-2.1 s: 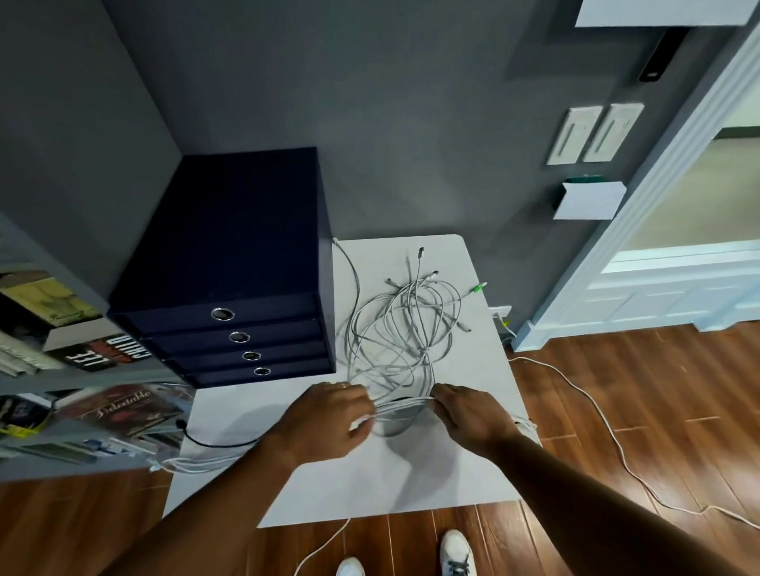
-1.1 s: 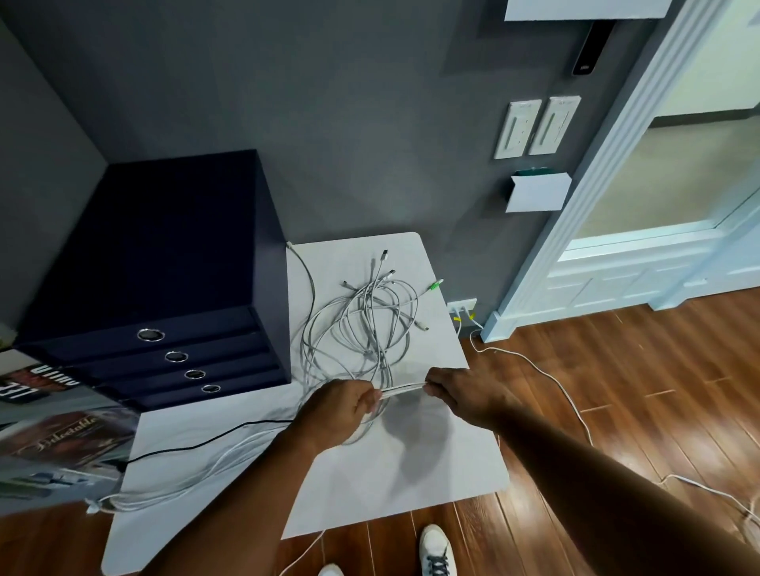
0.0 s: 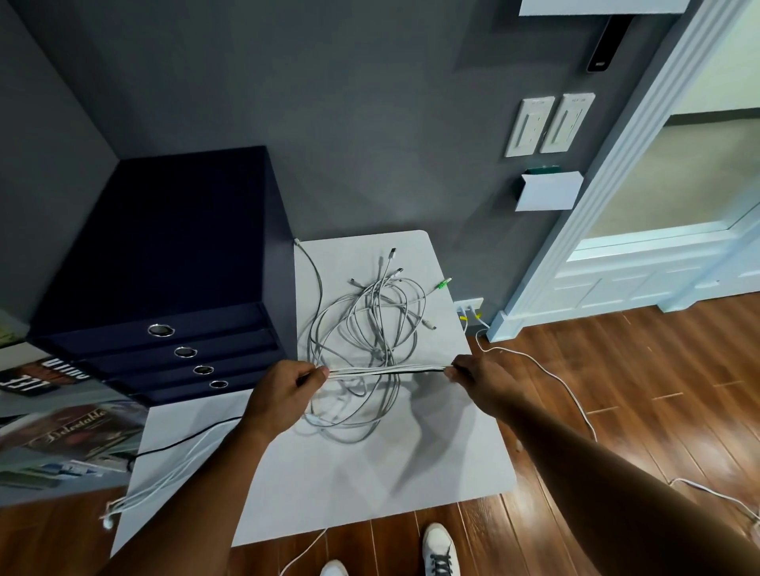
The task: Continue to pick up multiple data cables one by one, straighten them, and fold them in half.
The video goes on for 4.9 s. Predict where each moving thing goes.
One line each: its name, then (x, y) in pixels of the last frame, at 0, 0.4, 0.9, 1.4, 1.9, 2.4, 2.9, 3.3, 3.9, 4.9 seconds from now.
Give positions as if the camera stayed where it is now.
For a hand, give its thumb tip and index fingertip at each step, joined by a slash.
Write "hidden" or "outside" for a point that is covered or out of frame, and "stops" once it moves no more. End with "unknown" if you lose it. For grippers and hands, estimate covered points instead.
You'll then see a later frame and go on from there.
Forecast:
bundle of white and black data cables: (356, 372) (341, 378) (336, 373) (333, 382) (343, 377) (390, 370) (389, 396) (385, 395) (325, 397) (326, 412)
left hand: (327, 368)/(301, 394) (300, 370)/(274, 399) (270, 368)/(248, 398) (296, 375)/(267, 400) (334, 367)/(302, 395) (388, 359)/(362, 391) (380, 396)/(356, 418) (384, 386)/(370, 408) (346, 386)/(367, 406) (196, 418)/(198, 409)
right hand: (448, 368)/(460, 381) (443, 371)/(475, 388) (455, 367)/(486, 386) (506, 383)/(504, 387) (493, 402)/(494, 371) (389, 385)/(400, 373) (421, 391)/(446, 394) (383, 403)/(390, 389) (381, 388)/(399, 386) (442, 403)/(458, 411)

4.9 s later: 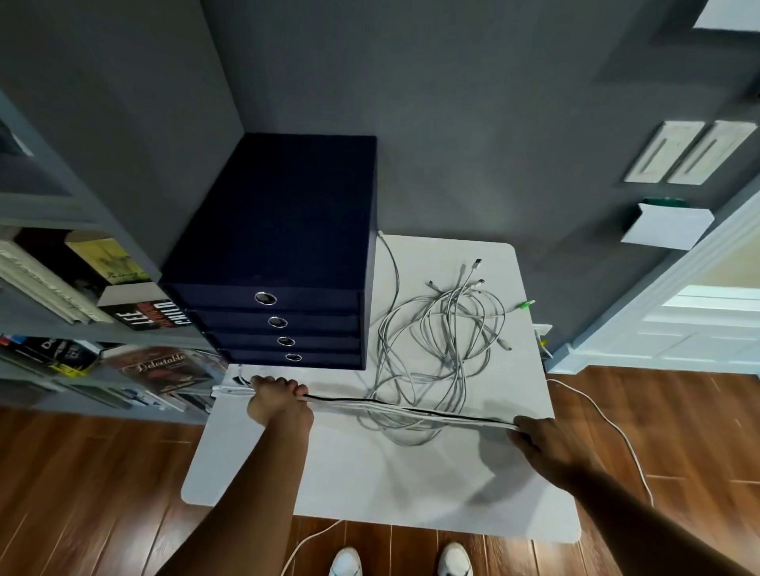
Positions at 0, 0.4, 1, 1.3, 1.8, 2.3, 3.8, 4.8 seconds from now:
bundle of white and black data cables: (392, 410) (381, 400) (357, 406) (371, 419) (414, 441) (422, 439) (444, 403) (474, 383)
light grey data cable: hidden hidden hidden hidden hidden hidden (458, 382) (461, 431)
left hand: (273, 385)/(277, 378) (279, 361)/(286, 370) (299, 370)/(307, 371) (322, 365)/(335, 369) (378, 361)/(393, 383) (397, 350)/(408, 385) (408, 318)/(410, 339) (443, 280)/(443, 297)
right hand: (510, 430)/(527, 443) (473, 416)/(480, 394) (366, 413)/(370, 411) (383, 423)/(384, 426) (383, 347)/(376, 339) (387, 340)/(384, 324) (458, 338)/(446, 330) (469, 360)/(453, 342)

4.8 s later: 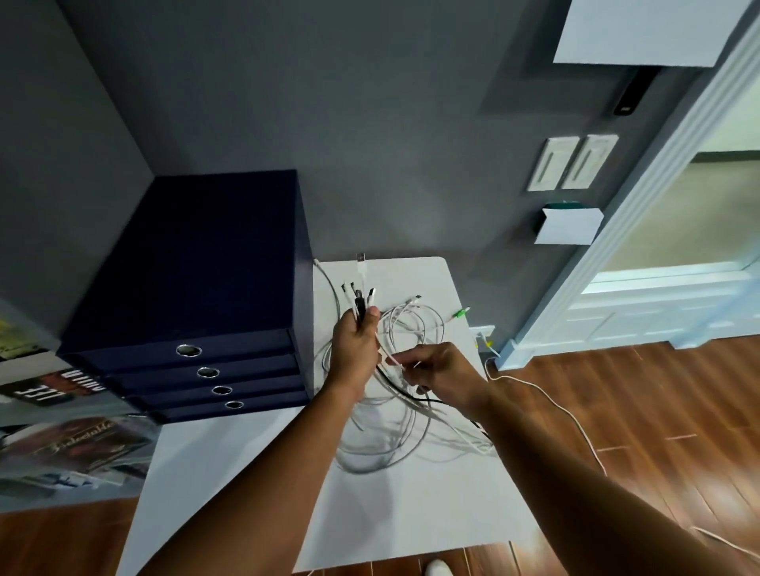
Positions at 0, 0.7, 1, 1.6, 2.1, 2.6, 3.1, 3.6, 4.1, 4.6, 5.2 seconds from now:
bundle of white and black data cables: (416, 400) (414, 417) (410, 415) (410, 410) (414, 381) (402, 358) (363, 361) (267, 419) (285, 448) (285, 445) (314, 433)
light grey data cable: (410, 451) (423, 491) (417, 492) (416, 492) (422, 476) (426, 477) (432, 486) (381, 498) (364, 502) (337, 508) (387, 481)
left hand: (373, 304)/(377, 321) (382, 326)/(383, 344) (368, 331)/(378, 352) (378, 321)/(391, 334) (367, 270)/(380, 284) (329, 250)/(346, 264) (259, 246)/(282, 264) (89, 399)/(89, 398) (150, 471)/(144, 481) (263, 427)/(272, 422) (266, 420)/(241, 450)
right hand: (410, 378)/(391, 363) (373, 310)/(374, 311) (373, 317)/(369, 301) (386, 287)/(378, 284) (395, 357)/(401, 388) (409, 374)/(419, 397) (371, 374)/(410, 396) (292, 423)/(313, 441) (310, 452)/(307, 467) (289, 447)/(298, 446) (372, 441)/(388, 447)

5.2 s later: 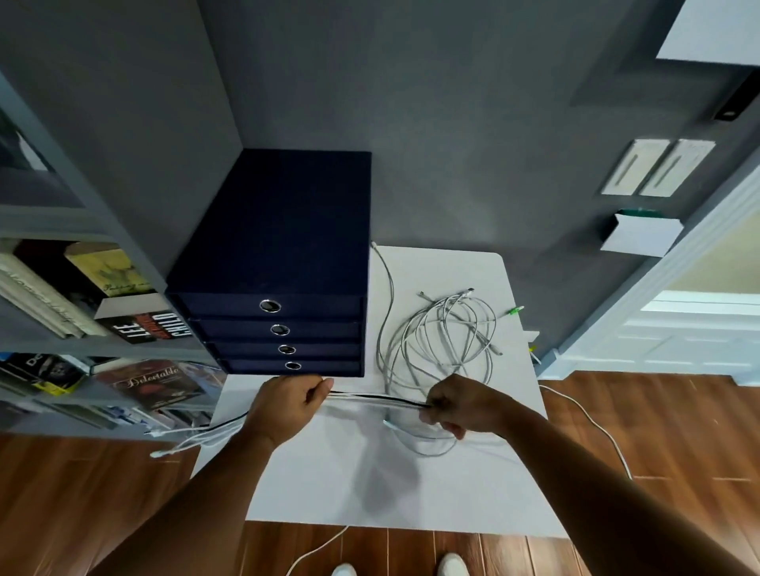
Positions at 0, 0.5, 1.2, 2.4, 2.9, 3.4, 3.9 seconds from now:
bundle of white and black data cables: (370, 399) (370, 381) (433, 390) (419, 392) (417, 391) (411, 388) (407, 386)
light grey data cable: (437, 455) (456, 452) (463, 457) (433, 420) (431, 374) (438, 367) (446, 374)
left hand: (328, 381)/(304, 404) (323, 381)/(315, 398) (429, 380)/(411, 392) (412, 383)/(393, 396) (409, 385)/(390, 396) (402, 380)/(381, 391) (400, 379)/(381, 390)
right hand: (424, 416)/(439, 423) (433, 380)/(444, 387) (457, 370)/(451, 379) (471, 373)/(474, 378) (442, 375)/(443, 382) (420, 385)/(433, 377) (453, 365)/(456, 374)

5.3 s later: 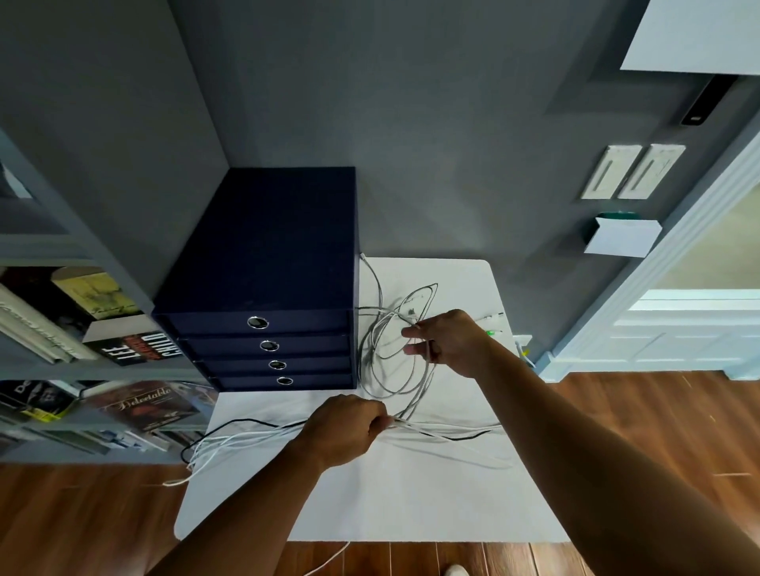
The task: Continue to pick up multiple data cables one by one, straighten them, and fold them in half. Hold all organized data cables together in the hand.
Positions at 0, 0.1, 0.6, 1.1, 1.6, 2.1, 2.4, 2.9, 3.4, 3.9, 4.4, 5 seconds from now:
bundle of white and black data cables: (395, 425) (394, 426) (396, 427) (396, 422) (396, 421) (395, 418) (393, 410) (390, 407) (380, 402) (390, 429) (403, 436) (485, 407)
light grey data cable: (426, 368) (429, 362) (428, 357) (455, 360) (459, 355) (457, 350) (460, 340) (466, 415) hidden hidden hidden hidden
tangled pile of grey data cables: (394, 342) (397, 339) (383, 327) (386, 329) (391, 340) (407, 355) (411, 350) stops
left hand: (391, 413)/(377, 424) (392, 416)/(376, 428) (393, 419)/(375, 430) (393, 413)/(376, 421) (391, 411)/(374, 425) (391, 409)/(371, 423) (388, 403)/(366, 418) (381, 400)/(367, 416) (367, 392)/(351, 411) (361, 418)/(346, 436) (367, 432)/(353, 451) (483, 404)/(481, 406)
right hand: (413, 337)/(411, 336) (414, 327)/(415, 330) (415, 312)/(400, 310) (430, 307)/(417, 306) (429, 288)/(419, 299) (428, 282)/(420, 290) (501, 270)/(495, 268) (538, 393)/(542, 382) (397, 416)/(391, 403) (438, 434)/(429, 429) (473, 423)/(499, 442) (497, 405)/(491, 411)

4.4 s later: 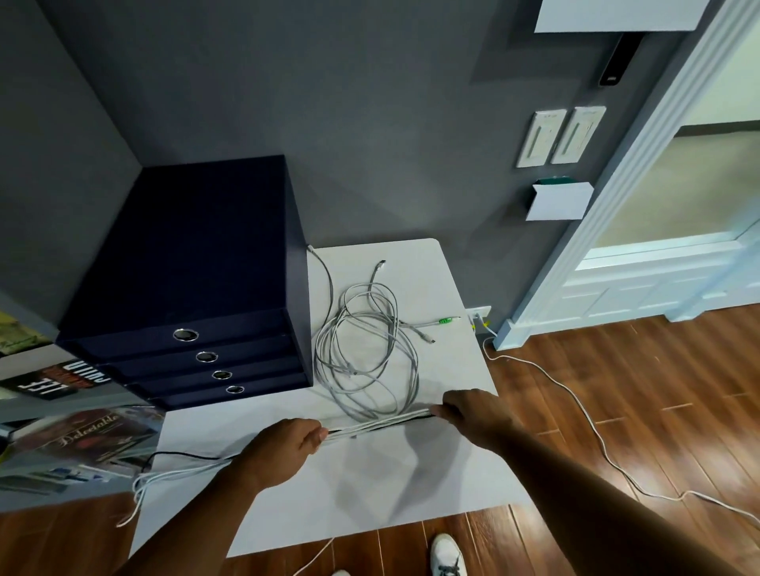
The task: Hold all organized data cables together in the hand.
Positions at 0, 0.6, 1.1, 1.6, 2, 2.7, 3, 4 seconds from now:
bundle of white and black data cables: (362, 426) (438, 386) (455, 380) (445, 378) (441, 383) (476, 405) (481, 403) (428, 417)
left hand: (325, 429)/(312, 450) (432, 384)/(432, 386) (446, 371)/(440, 391) (436, 369)/(427, 393) (438, 375)/(426, 399) (483, 407)/(452, 425) (486, 398)/(465, 422) (418, 419)/(411, 437)
right hand: (429, 403)/(457, 417) (450, 382)/(446, 388) (473, 375)/(476, 386) (496, 369)/(496, 376) (500, 368)/(513, 385) (495, 391)/(501, 387) (494, 400)/(499, 394) (476, 404)/(483, 398)

